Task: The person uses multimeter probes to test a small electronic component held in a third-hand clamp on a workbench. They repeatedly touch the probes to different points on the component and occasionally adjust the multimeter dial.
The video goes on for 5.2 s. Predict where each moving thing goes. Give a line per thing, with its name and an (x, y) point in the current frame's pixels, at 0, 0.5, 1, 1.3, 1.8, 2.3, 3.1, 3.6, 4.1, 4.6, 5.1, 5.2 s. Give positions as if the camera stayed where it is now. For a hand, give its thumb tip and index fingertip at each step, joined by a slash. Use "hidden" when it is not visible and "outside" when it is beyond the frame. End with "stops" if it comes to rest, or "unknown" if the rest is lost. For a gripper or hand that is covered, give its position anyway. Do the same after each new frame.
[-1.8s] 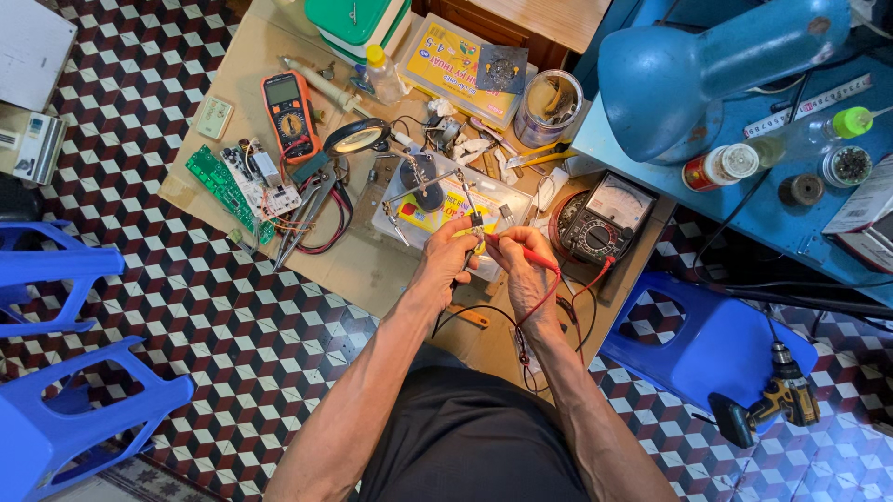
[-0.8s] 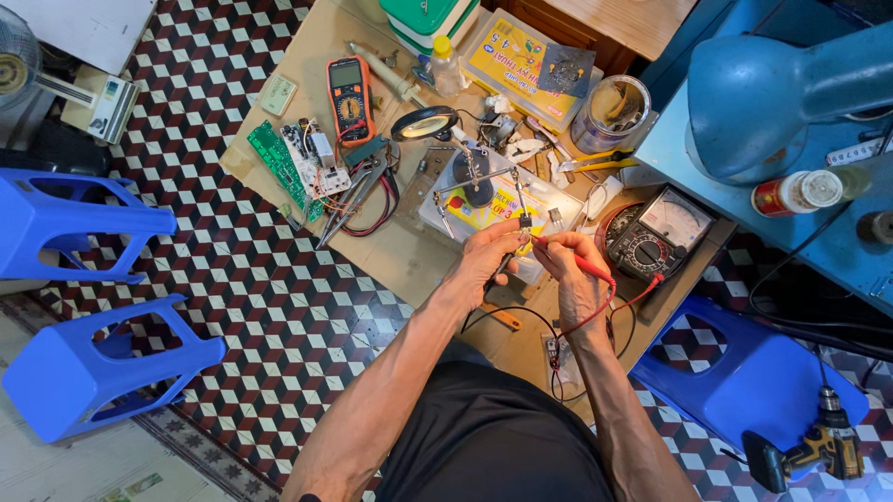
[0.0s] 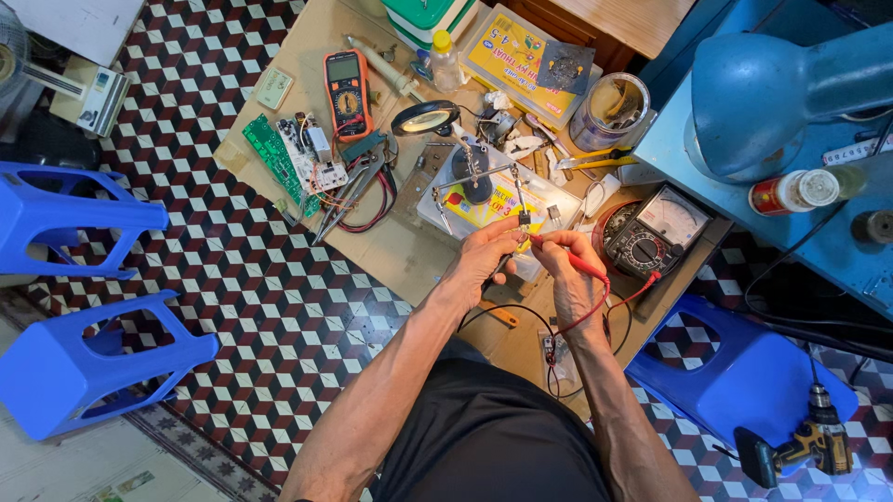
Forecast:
red multimeter probe: (575, 261) (575, 260) (575, 259) (571, 260) (582, 264) (581, 264) (580, 263) (578, 263) (569, 260) (567, 255) (546, 254) (546, 254)
black multimeter probe: (498, 266) (498, 265) (500, 263) (495, 262) (504, 261) (504, 261) (503, 262) (505, 260) (500, 258) (497, 253) (484, 246) (484, 248)
left hand: (514, 241)/(518, 221) (517, 239)/(520, 222) (515, 241)/(518, 221) (509, 240)/(512, 221) (524, 236)/(522, 220) (522, 235)/(520, 222) (521, 240)/(520, 222) (519, 237)/(518, 222) (518, 235)/(513, 220) (515, 230)/(512, 218) (501, 230)/(496, 217) (500, 230)/(496, 218)
right hand: (553, 243)/(546, 241) (553, 241)/(547, 240) (553, 242)/(548, 240) (547, 242)/(543, 238) (559, 244)/(554, 240) (559, 245)/(555, 240) (559, 244)/(555, 240) (556, 243)/(552, 240) (551, 240)/(545, 239) (548, 236)/(542, 234) (529, 237)/(524, 236) (529, 235)/(525, 233)

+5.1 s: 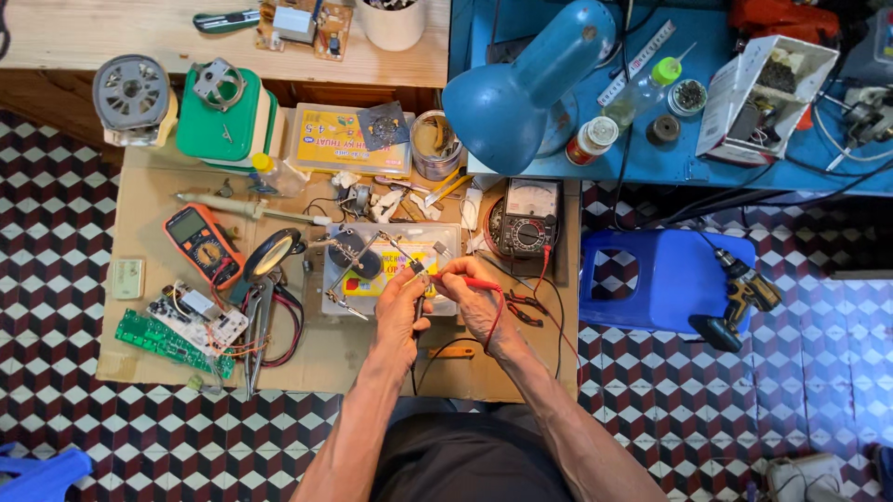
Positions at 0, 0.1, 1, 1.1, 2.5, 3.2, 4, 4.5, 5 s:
red multimeter probe: (473, 282) (473, 283) (492, 284) (494, 285) (501, 280) (500, 281) (492, 288) (491, 293) (508, 326)
black multimeter probe: (419, 301) (420, 303) (432, 302) (433, 301) (436, 299) (436, 302) (427, 309) (424, 312) (417, 341)
left hand: (425, 281)/(416, 270) (425, 281)/(416, 270) (438, 280)/(435, 265) (438, 280)/(435, 265) (442, 281)/(438, 263) (442, 283)/(437, 264) (433, 290)/(432, 270) (431, 296)/(426, 276) (422, 307)/(427, 295)
right hand: (451, 276)/(447, 276) (450, 275)/(446, 274) (468, 278)/(465, 276) (469, 278)/(467, 276) (476, 273)/(473, 269) (475, 274)/(473, 271) (468, 279)/(466, 276) (468, 283)/(464, 283) (493, 310)/(497, 289)

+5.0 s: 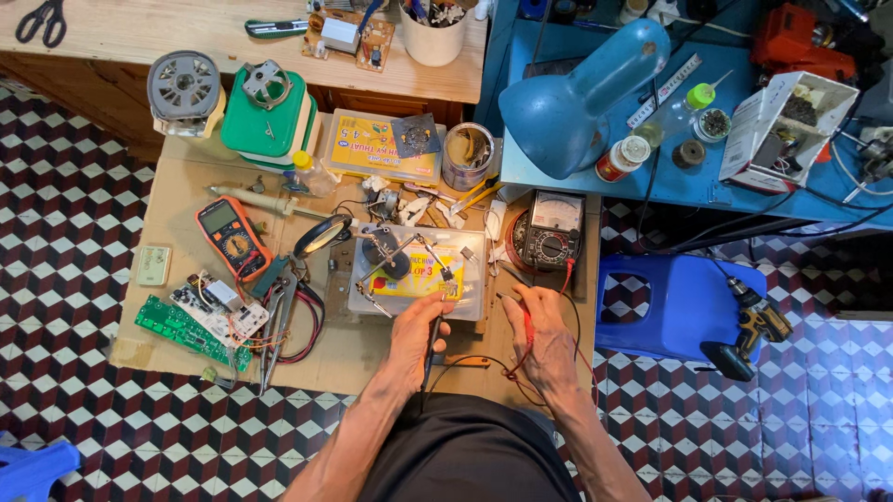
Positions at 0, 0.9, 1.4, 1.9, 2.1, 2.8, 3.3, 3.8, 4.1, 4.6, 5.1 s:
red multimeter probe: (527, 325) (524, 365) (539, 329) (559, 339) (541, 325) (627, 313) (619, 330) (576, 349) (565, 347) (545, 317) (504, 314)
black multimeter probe: (433, 339) (492, 398) (514, 390) (479, 383) (464, 388) (425, 404) (491, 396) (495, 364) (551, 403) (544, 372) (609, 331)
left hand: (441, 304)/(444, 295) (501, 333)/(512, 337) (533, 351)/(542, 353) (475, 345)/(493, 332) (461, 341)/(470, 324) (404, 384)/(391, 349) (476, 370)/(461, 340) (495, 330)/(491, 298) (554, 354)/(563, 333) (556, 357)/(568, 332) (520, 339)/(522, 315)
right hand: (513, 309)/(518, 289) (544, 379)/(525, 354) (549, 346)/(528, 327) (545, 327)/(542, 326) (535, 327)/(534, 326) (639, 312)/(622, 297) (638, 329)/(609, 309) (610, 349)/(563, 314) (586, 360)/(545, 312) (543, 363)/(522, 340) (608, 339)/(586, 328)

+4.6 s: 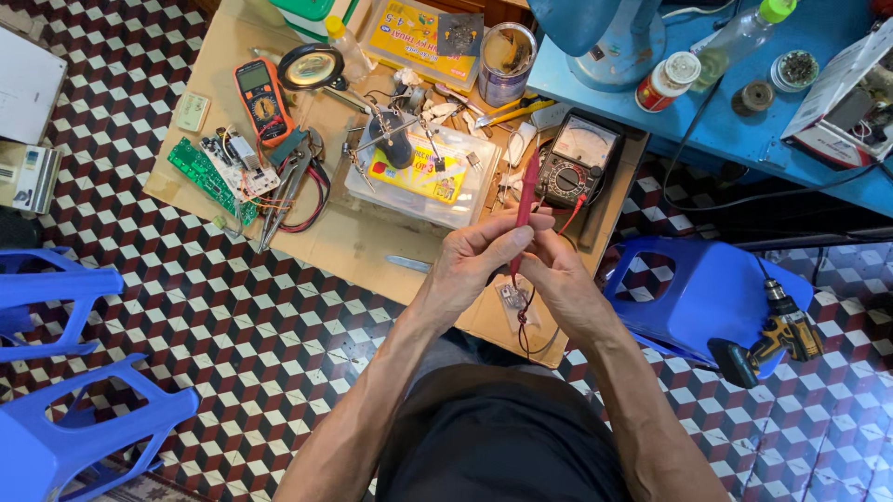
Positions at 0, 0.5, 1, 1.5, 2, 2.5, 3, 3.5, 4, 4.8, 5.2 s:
red multimeter probe: (526, 204) (488, 196) (538, 262) (623, 224) (660, 230) (585, 165) (575, 177) (513, 208) (505, 228) (494, 206) (464, 215)
black multimeter probe: (511, 258) (582, 221) (523, 207) (365, 182) (320, 226) (338, 233) (364, 217) (404, 204) (406, 236) (365, 211) (387, 204)
left hand: (521, 235)/(543, 219) (496, 222)/(507, 205) (514, 241)/(534, 229) (380, 210)/(399, 190) (340, 231)/(332, 206) (349, 236)/(358, 224) (359, 218)/(378, 208) (405, 200)/(412, 193) (405, 210)/(429, 197) (388, 190)/(398, 182) (412, 185)/(422, 179)
right hand: (513, 253)/(502, 233) (578, 226)/(561, 216) (549, 223)/(539, 209) (629, 210)/(630, 200) (644, 210)/(650, 187) (568, 173)/(580, 176) (563, 184)/(574, 185) (509, 191)/(503, 184) (512, 192)/(502, 180) (500, 180)/(484, 173) (482, 208)/(466, 179)

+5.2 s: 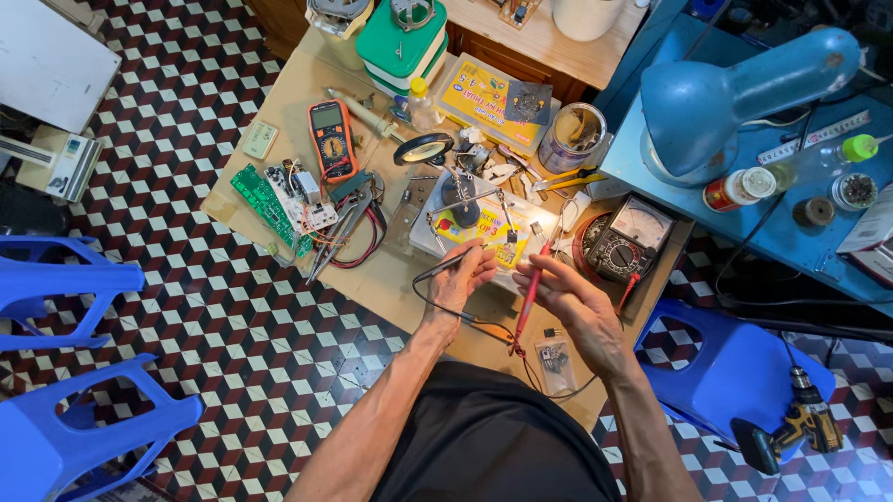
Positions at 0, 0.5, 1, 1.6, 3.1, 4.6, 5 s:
red multimeter probe: (530, 296) (565, 268) (559, 273) (547, 265) (540, 268) (562, 275) (565, 276)
black multimeter probe: (444, 265) (449, 262) (463, 245) (469, 238) (466, 237) (457, 242) (457, 242)
left hand: (472, 251)/(478, 243) (484, 249)/(491, 247) (494, 239)/(496, 240) (499, 239)/(501, 243) (498, 239)/(498, 244) (489, 238)/(494, 242) (491, 237)/(497, 242)
right hand: (550, 293)/(535, 260) (554, 262)/(547, 251) (536, 261)/(532, 260) (530, 251)/(527, 255) (521, 256)/(522, 256) (533, 254)/(530, 249) (534, 257)/(530, 252)

